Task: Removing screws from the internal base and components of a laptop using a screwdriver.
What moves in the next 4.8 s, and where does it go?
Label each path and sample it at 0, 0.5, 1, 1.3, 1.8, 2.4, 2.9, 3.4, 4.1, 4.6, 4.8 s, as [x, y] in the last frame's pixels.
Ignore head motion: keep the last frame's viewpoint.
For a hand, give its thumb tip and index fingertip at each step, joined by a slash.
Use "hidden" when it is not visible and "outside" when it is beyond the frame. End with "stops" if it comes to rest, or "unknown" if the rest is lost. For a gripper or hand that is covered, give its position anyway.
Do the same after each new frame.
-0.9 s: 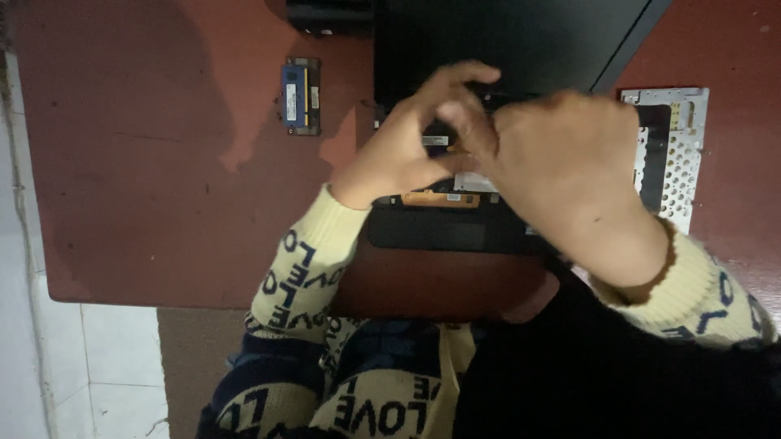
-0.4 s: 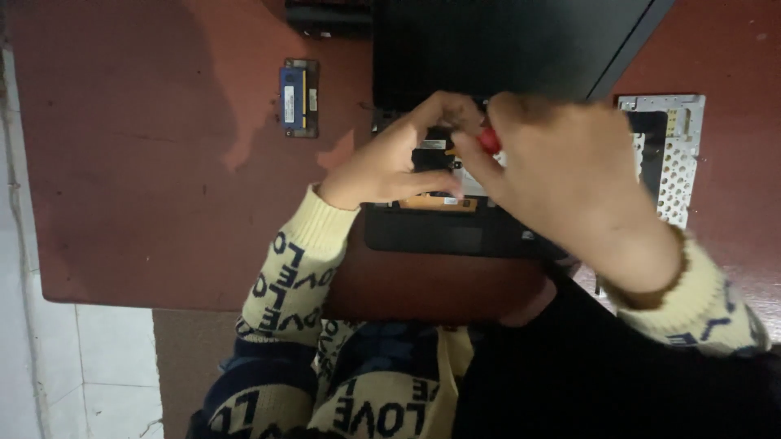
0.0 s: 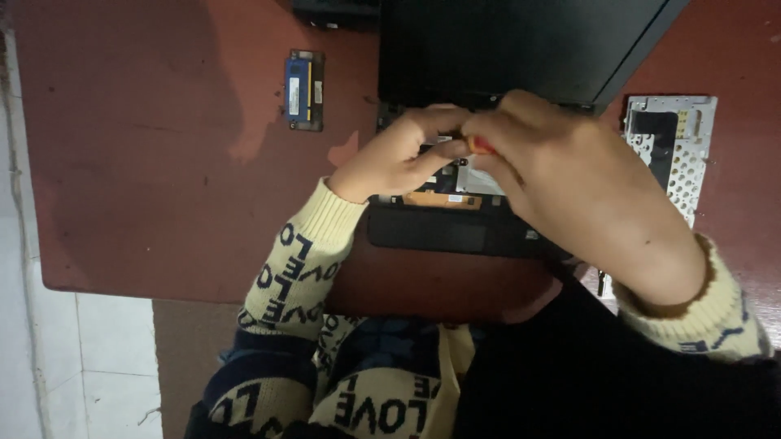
orange screwdriver with red cap: [476, 145] [480, 152] [474, 155] [477, 145] [469, 143] [494, 155] [451, 157] [429, 161] [400, 127] [392, 130] [413, 133]
left hand: [469, 154]/[491, 135] [470, 149]/[487, 148] [469, 152]/[485, 145] [474, 181]/[483, 126] [459, 149]/[491, 118] [387, 156]/[382, 114] [382, 150]/[380, 112] [383, 145]/[379, 112] [385, 135]/[395, 127] [388, 145]/[412, 117] [404, 144]/[416, 122]
right hand: [483, 149]/[469, 125] [494, 164]/[445, 126] [479, 177]/[447, 118] [445, 155]/[520, 156] [473, 153]/[474, 133] [467, 150]/[486, 134] [430, 157]/[455, 140] [401, 165]/[427, 140] [379, 169]/[413, 94] [392, 142]/[402, 117] [369, 116]/[440, 142]

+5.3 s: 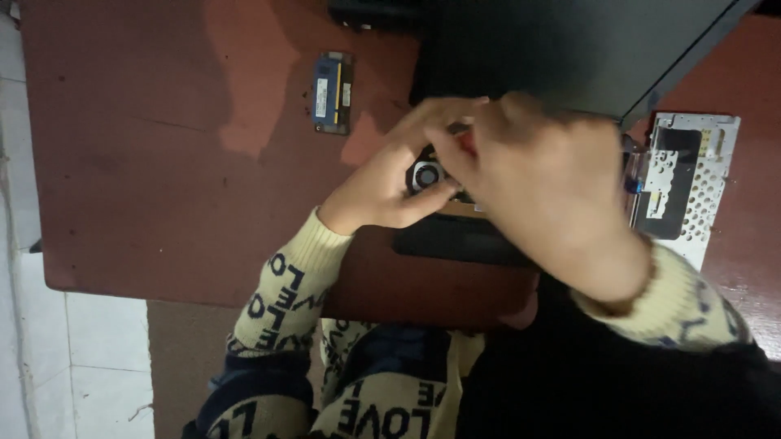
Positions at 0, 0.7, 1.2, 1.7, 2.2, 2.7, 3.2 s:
orange screwdriver with red cap: [465, 143] [464, 151] [459, 146] [460, 152] [460, 158] [459, 158] hidden
left hand: [460, 177]/[471, 152] [463, 171]/[473, 124] [457, 178]/[474, 128] [449, 154]/[468, 149] [456, 159]/[464, 146] [457, 161]/[455, 154] [442, 153]/[463, 142]
right hand: [427, 129]/[491, 147] [429, 141]/[496, 163] [449, 164]/[490, 155] [483, 182]/[435, 164] [461, 202]/[469, 128] [443, 147]/[499, 190] [457, 187]/[435, 160]

